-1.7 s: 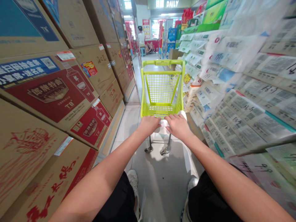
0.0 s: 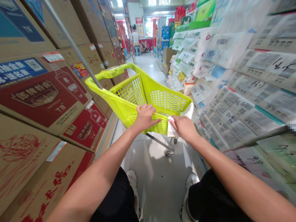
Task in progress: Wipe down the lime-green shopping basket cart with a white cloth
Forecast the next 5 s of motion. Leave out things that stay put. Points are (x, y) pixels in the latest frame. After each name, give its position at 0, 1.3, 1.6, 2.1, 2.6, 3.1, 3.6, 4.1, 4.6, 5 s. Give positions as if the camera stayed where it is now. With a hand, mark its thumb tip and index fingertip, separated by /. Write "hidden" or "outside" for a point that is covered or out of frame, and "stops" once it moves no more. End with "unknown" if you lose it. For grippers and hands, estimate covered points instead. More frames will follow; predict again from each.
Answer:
lime-green shopping basket cart: (147, 104) (150, 107) (150, 107) (151, 105) (154, 105) (154, 106) (153, 105) (151, 105) stops
white cloth: (179, 121) (180, 118) (173, 119) (171, 117) (174, 118) (178, 118) (170, 117) (173, 118) (171, 117) (176, 118)
left hand: (159, 119)/(155, 114) (150, 108)/(147, 113) (149, 108)/(143, 111) (149, 106)/(147, 107) (154, 109)/(150, 111) (153, 107)/(151, 110) (151, 107)/(147, 110) (149, 107)/(147, 111) (144, 104)/(143, 110) (150, 108)/(146, 111)
right hand: (169, 120)/(173, 122) (154, 112)/(155, 114) (165, 111)/(167, 109) (169, 117)/(167, 112) (171, 110)/(174, 110) (174, 110)/(175, 113) (166, 111)/(170, 114) (169, 111)/(172, 114) stops

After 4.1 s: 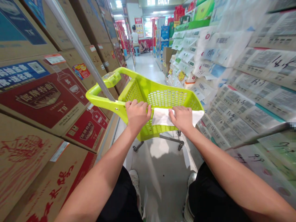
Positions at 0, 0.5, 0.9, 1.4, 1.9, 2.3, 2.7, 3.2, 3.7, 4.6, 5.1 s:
white cloth: (173, 117) (172, 117) (177, 118) (168, 118) (179, 116) (171, 116) (180, 114) (166, 115) (175, 115) (175, 113) (162, 111)
left hand: (150, 106)/(148, 111) (145, 104)/(143, 109) (151, 107)/(146, 111) (153, 107)/(149, 111) (149, 104)/(146, 109) (160, 111)/(154, 111) (150, 104)/(147, 108) (151, 105)/(149, 110) (142, 100)/(140, 106) (143, 100)/(142, 104) (149, 103)/(146, 104)
right hand: (170, 110)/(172, 113) (170, 110)/(173, 113) (172, 110)/(174, 113) (166, 113)/(170, 113) (177, 107)/(179, 112) (162, 109)/(166, 112) (184, 108)/(187, 111) (154, 112)/(158, 111) (178, 107)/(180, 111) (179, 108)/(182, 109) (151, 117)/(155, 102)

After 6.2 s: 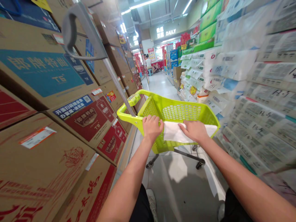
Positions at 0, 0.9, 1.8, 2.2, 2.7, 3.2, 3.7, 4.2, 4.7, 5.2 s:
lime-green shopping basket cart: (168, 120) (166, 119) (168, 120) (169, 120) (172, 120) (168, 120) (174, 118) stops
white cloth: (185, 132) (182, 131) (186, 130) (196, 129) (170, 128) (183, 128) (171, 126) (183, 128) (185, 127) (180, 129)
left hand: (161, 121)/(159, 124) (162, 119)/(158, 114) (169, 122)/(165, 119) (149, 119)/(147, 112) (145, 117)/(140, 115) (144, 118)/(139, 114) (152, 116)/(148, 112) (149, 119)/(144, 115) (148, 116)/(144, 114) (152, 118)/(147, 115)
right hand: (180, 124)/(187, 127) (178, 122)/(182, 125) (180, 122)/(186, 125) (194, 121)/(199, 125) (163, 125)/(165, 117) (177, 125)/(182, 123) (161, 120)/(162, 115) (174, 120)/(175, 122) (182, 118)/(187, 122) (177, 118)/(178, 123)

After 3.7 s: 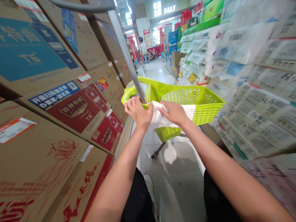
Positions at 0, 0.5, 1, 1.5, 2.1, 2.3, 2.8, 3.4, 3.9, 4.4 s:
white cloth: (169, 115) (182, 118) (184, 116) (179, 118) (198, 120) (199, 120) (196, 122) (188, 121) (195, 119) (175, 118)
left hand: (149, 104)/(144, 100) (146, 107)/(140, 103) (144, 105)/(139, 102) (148, 107)/(142, 104) (142, 107)/(136, 105) (145, 107)/(139, 105) (142, 107)/(137, 104) (146, 107)/(140, 104) (139, 103)/(136, 103) (150, 104)/(146, 101)
right hand: (158, 109)/(159, 104) (172, 109)/(173, 111) (181, 107)/(186, 111) (175, 107)/(177, 112) (196, 106)/(195, 108) (182, 110)/(184, 115) (178, 114)/(185, 113) (173, 111)/(181, 114) (188, 110)/(193, 114) (167, 112)/(169, 106)

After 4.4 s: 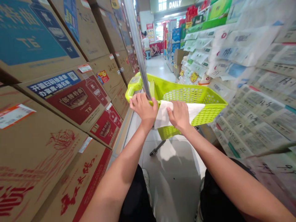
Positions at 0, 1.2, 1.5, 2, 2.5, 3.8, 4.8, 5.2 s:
white cloth: (176, 114) (195, 115) (182, 115) (194, 115) (172, 115) (183, 115) (188, 116) (196, 115)
left hand: (153, 100)/(148, 96) (148, 99)/(144, 96) (151, 101)/(148, 98) (144, 97)/(140, 96) (147, 102)/(144, 100) (146, 98)/(143, 96) (145, 99)/(142, 98) (145, 102)/(142, 99)
right hand: (168, 108)/(170, 103) (189, 102)/(194, 110) (172, 105)/(175, 109) (185, 110)/(191, 111) (162, 109)/(168, 110) (176, 109)/(180, 110) (183, 109)/(185, 110) (191, 106)/(190, 109)

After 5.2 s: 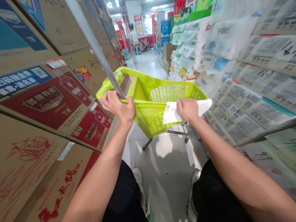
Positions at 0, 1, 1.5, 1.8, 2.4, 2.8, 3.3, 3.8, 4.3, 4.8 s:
lime-green shopping basket cart: (156, 102) (163, 101) (163, 101) (162, 102) (155, 102) (156, 103) (158, 102) (157, 102) stops
white cloth: (183, 110) (166, 110) (181, 113) (174, 113) (174, 114) (163, 113) (176, 114) (155, 113) (185, 111) (157, 111)
left hand: (128, 99)/(123, 97) (134, 97)/(130, 95) (130, 96)/(126, 95) (129, 98)/(125, 98) (120, 96)/(116, 95) (129, 102)/(125, 98) (124, 98)/(119, 97) (130, 100)/(125, 97) (124, 98)/(120, 97) (129, 99)/(124, 95)
right hand: (177, 102)/(178, 105) (162, 99)/(162, 101) (187, 102)/(189, 107) (173, 102)/(177, 107) (172, 104)/(177, 110) (160, 105)/(164, 109) (178, 105)/(182, 109) (156, 110)/(154, 104) (187, 102)/(190, 106) (157, 109)/(158, 103)

